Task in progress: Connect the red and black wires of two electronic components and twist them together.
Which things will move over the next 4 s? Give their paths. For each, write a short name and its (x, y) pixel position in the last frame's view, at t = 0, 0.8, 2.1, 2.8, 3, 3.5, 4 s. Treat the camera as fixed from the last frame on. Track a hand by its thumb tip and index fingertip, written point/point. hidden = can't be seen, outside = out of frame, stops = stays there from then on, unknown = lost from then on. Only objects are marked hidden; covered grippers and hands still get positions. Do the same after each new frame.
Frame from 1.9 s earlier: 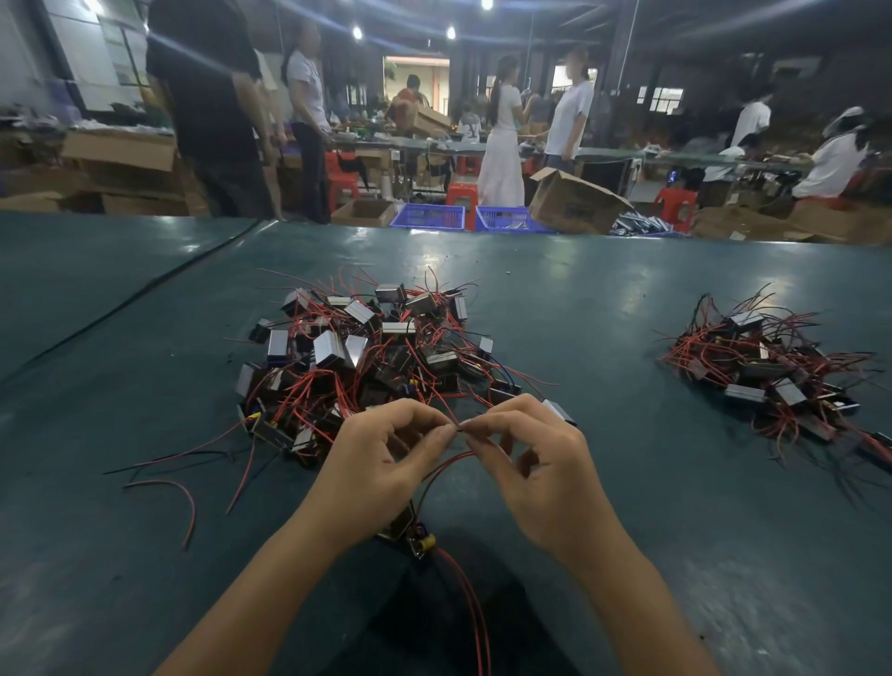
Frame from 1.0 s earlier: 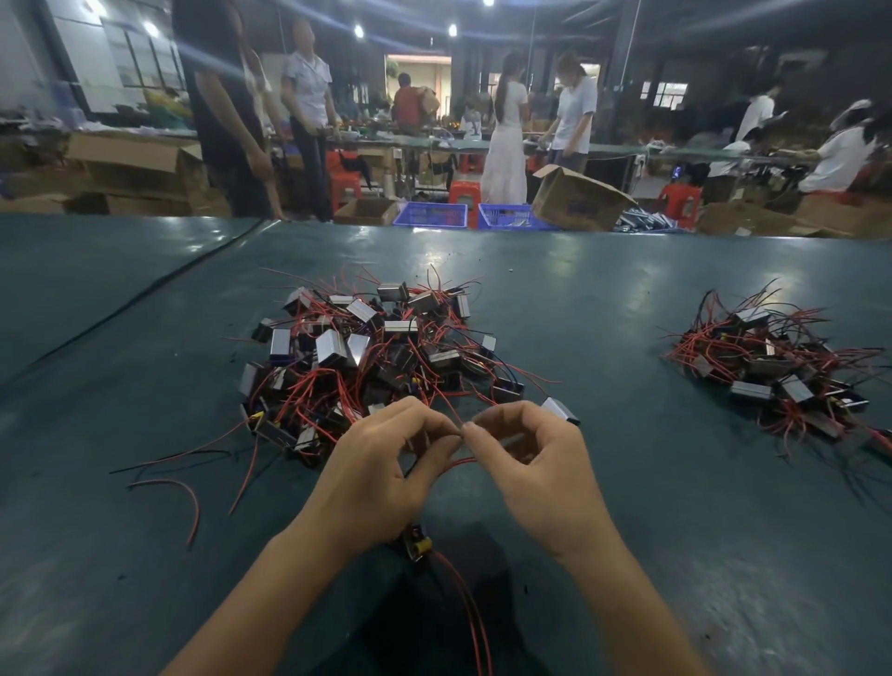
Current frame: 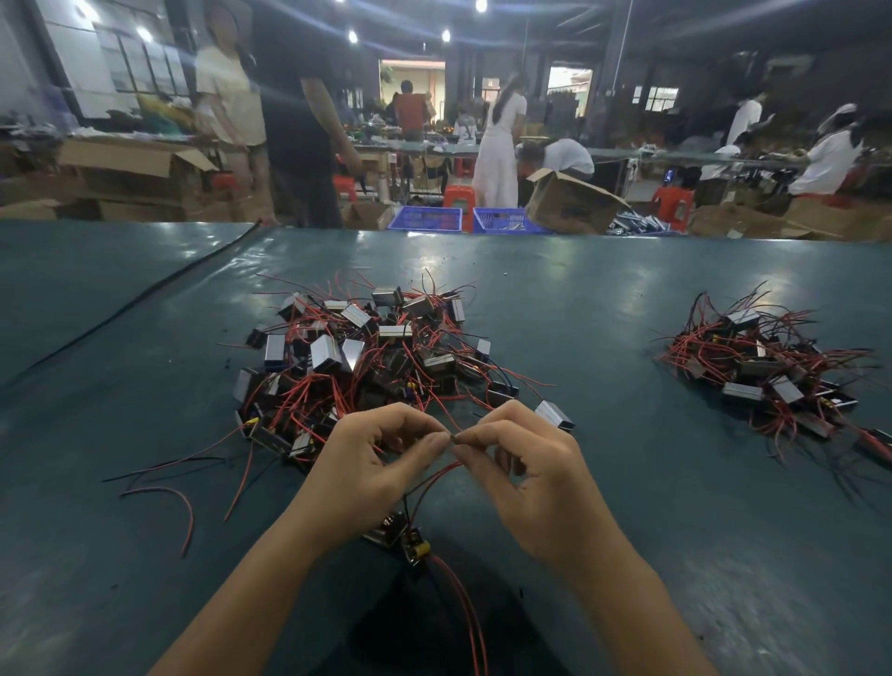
left hand: (447, 438)/(452, 439) (460, 453)/(455, 452) (448, 443)/(450, 442) (468, 457)/(457, 454) (451, 443)/(448, 444) (455, 445)/(451, 443) (449, 437)/(447, 438)
right hand: (455, 445)/(457, 436) (456, 435)/(465, 454) (450, 448)/(459, 456) (467, 445)/(478, 474) (454, 436)/(458, 445) (455, 447)/(459, 447) (456, 457)/(456, 429)

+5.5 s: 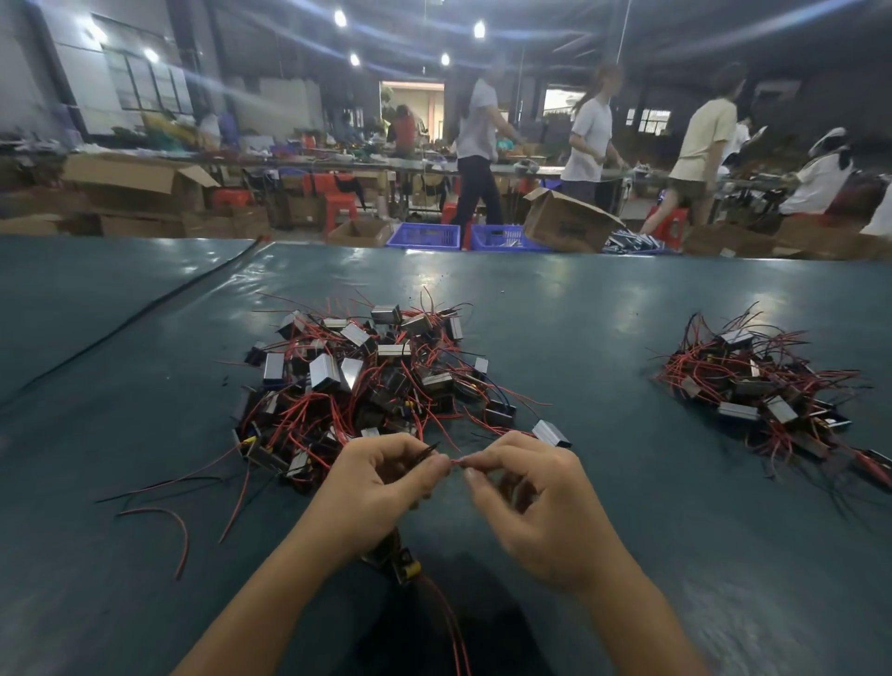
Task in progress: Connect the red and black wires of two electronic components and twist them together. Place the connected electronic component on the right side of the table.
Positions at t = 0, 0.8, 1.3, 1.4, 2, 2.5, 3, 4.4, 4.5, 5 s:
pair of wired electronic modules: (394, 559) (398, 571) (399, 567) (400, 565) (410, 562) (589, 453) hidden (651, 463) stops
small metal-cased module with wires: (551, 436) (551, 436) (551, 436) (551, 436) (551, 436) (551, 436) (551, 436) (520, 450) (520, 451) (544, 422)
small metal-cased module with wires: (371, 433) (371, 433) (371, 433) (371, 433) (371, 433) (371, 433) (371, 433) (381, 473) (382, 472) (359, 401)
left hand: (449, 461)/(451, 477) (464, 484)/(461, 498) (461, 476)/(454, 495) (458, 472)/(453, 486) (455, 468)/(458, 474) (391, 440)/(394, 416) (382, 462)/(376, 416) (415, 478)/(403, 475) (412, 468)/(406, 462) (349, 398)/(370, 377)
right hand: (466, 468)/(457, 471) (458, 463)/(467, 505) (455, 468)/(451, 474) (459, 469)/(454, 473) (451, 457)/(455, 484) (669, 391)/(653, 403) (556, 421)/(600, 385) (509, 457)/(529, 452) (512, 457)/(527, 440) (559, 417)/(560, 406)

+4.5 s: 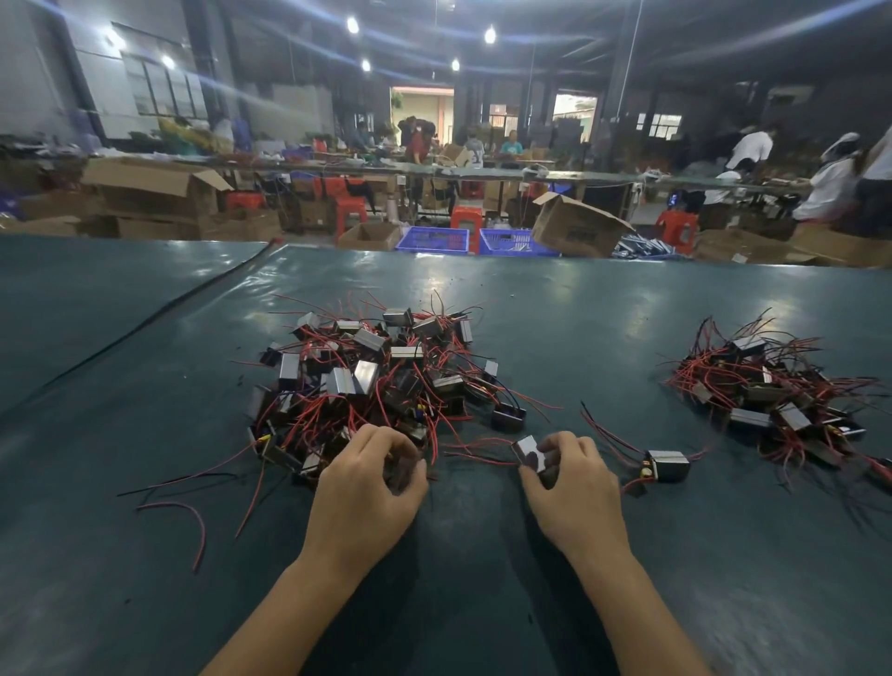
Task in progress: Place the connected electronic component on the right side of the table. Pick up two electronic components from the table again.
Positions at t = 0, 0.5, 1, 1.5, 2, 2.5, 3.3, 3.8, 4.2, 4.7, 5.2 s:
small metal-cased module with wires: (531, 453) (555, 425) (555, 438) (549, 457) (533, 488) (525, 509) (550, 496) (506, 536) (504, 553) (522, 546) (531, 536)
small metal-cased module with wires: (397, 470) (377, 400) (417, 467) (424, 486) (434, 499) (424, 497) (431, 532) (435, 557) (434, 538) (410, 529) (404, 506)
left hand: (423, 468)/(418, 462) (363, 398)/(384, 378) (418, 433)/(442, 436) (459, 473)/(446, 476) (449, 450)/(455, 483) (410, 444)/(402, 399) (502, 520)/(487, 522) (447, 459)/(450, 467) (446, 451)/(444, 449) (400, 427)/(415, 430) (371, 406)/(385, 407)
right hand: (522, 460)/(537, 444) (570, 420)/(571, 409) (569, 422)/(566, 429) (553, 428)/(546, 435) (541, 443)/(534, 461) (532, 455)/(529, 440) (560, 437)/(559, 425) (504, 453)/(495, 460) (504, 451)/(494, 457) (530, 437)/(530, 428) (529, 440)/(519, 449)

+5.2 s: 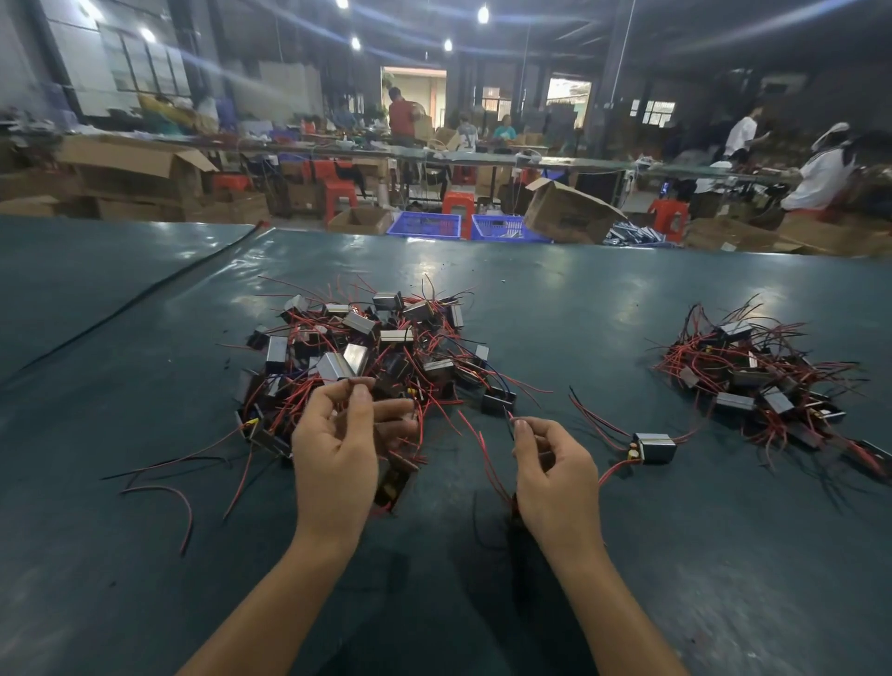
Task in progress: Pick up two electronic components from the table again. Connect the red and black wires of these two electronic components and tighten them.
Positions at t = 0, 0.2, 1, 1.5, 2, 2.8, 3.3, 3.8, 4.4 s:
small metal-cased module with wires: (519, 513) (524, 505) (493, 519) (470, 529) (476, 533) (483, 537) (479, 543) (473, 545) (455, 542)
small metal-cased module with wires: (392, 484) (354, 455) hidden hidden hidden hidden hidden hidden hidden
left hand: (359, 387)/(373, 388) (324, 380)/(336, 379) (449, 441)/(462, 436) (449, 445)/(463, 425) (453, 451)/(472, 438) (458, 458)/(472, 458) (469, 466)/(477, 465) (458, 455)/(467, 463) (453, 450)/(461, 457)
right hand: (518, 422)/(507, 430) (547, 420)/(528, 416) (470, 444)/(465, 443) (464, 446)/(466, 417) (466, 436)/(458, 421) (474, 433)/(470, 452) (480, 447)/(488, 481) (463, 458)/(461, 452) (464, 451)/(469, 440)

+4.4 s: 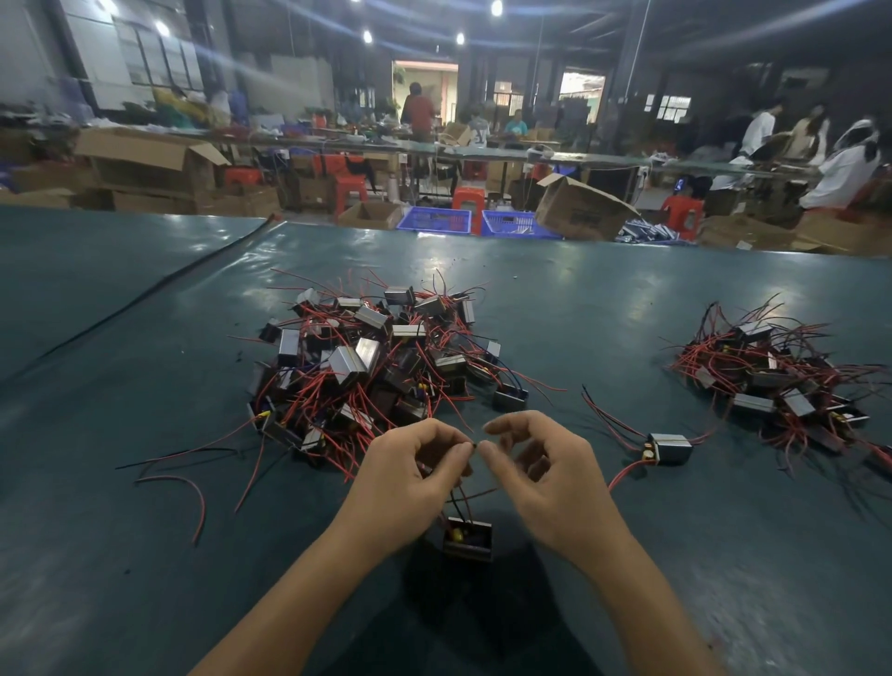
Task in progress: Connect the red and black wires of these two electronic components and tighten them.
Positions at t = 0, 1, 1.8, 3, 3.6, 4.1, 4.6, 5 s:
small metal-cased module with wires: (468, 539) (429, 550) (429, 549) (422, 557) (430, 556) (434, 557) (445, 540) (449, 545)
left hand: (467, 446)/(475, 453) (463, 448)/(470, 453) (463, 448)/(470, 450) (458, 448)/(465, 460) (463, 454)/(470, 456) (481, 462)/(482, 462) (464, 443)/(472, 448) (460, 437)/(469, 449)
right hand: (478, 448)/(484, 437) (479, 442)/(481, 459) (471, 448)/(471, 467) (469, 454)/(469, 447) (475, 449)/(472, 441) (488, 467)/(504, 456) (481, 432)/(480, 439) (478, 437)/(482, 428)

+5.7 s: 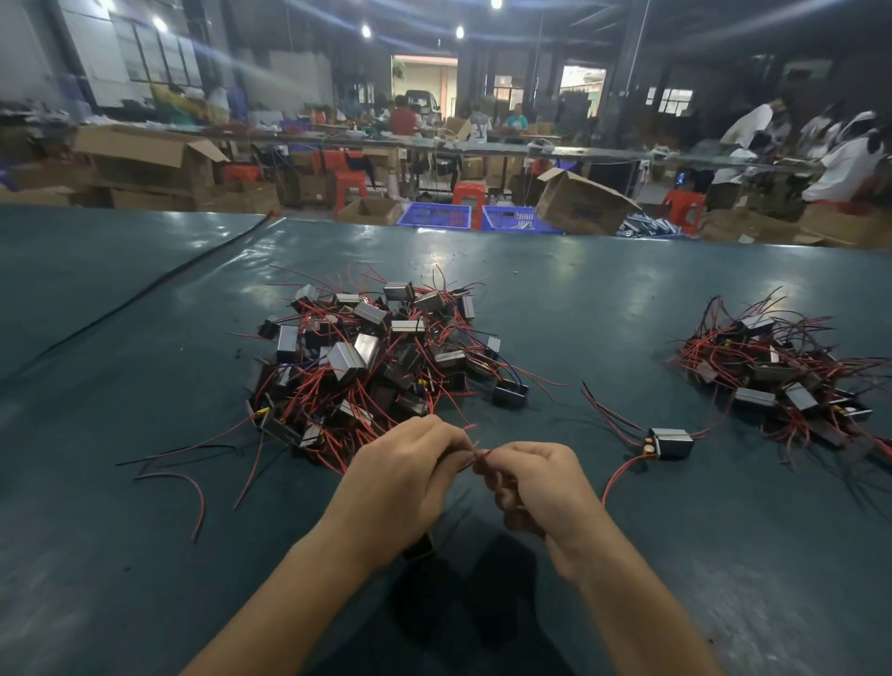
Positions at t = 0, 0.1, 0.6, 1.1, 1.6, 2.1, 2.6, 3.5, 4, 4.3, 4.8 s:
small metal-cased module with wires: (418, 548) (411, 548) (417, 539) (410, 546) (413, 535) (414, 534) (409, 532) (413, 527) (419, 535) (409, 535) hidden
small metal-cased module with wires: hidden hidden hidden (392, 557) (398, 549) (397, 547) (395, 544) (390, 539) (397, 549) hidden hidden
left hand: (469, 452)/(466, 452) (469, 449)/(465, 451) (455, 440)/(461, 451) (468, 463)/(473, 463) (457, 441)/(465, 449) (458, 442)/(464, 448) (458, 448)/(457, 446) (451, 439)/(458, 442) (455, 443)/(459, 459) (461, 455)/(463, 462) (470, 460)/(472, 461)
right hand: (476, 456)/(475, 473) (470, 451)/(470, 466) (466, 447)/(464, 438) (472, 454)/(474, 471) (465, 439)/(467, 439) (465, 444)/(472, 445) (465, 440)/(459, 477) (458, 449)/(459, 458) (465, 448)/(457, 436) (461, 454)/(464, 459) (475, 452)/(482, 469)

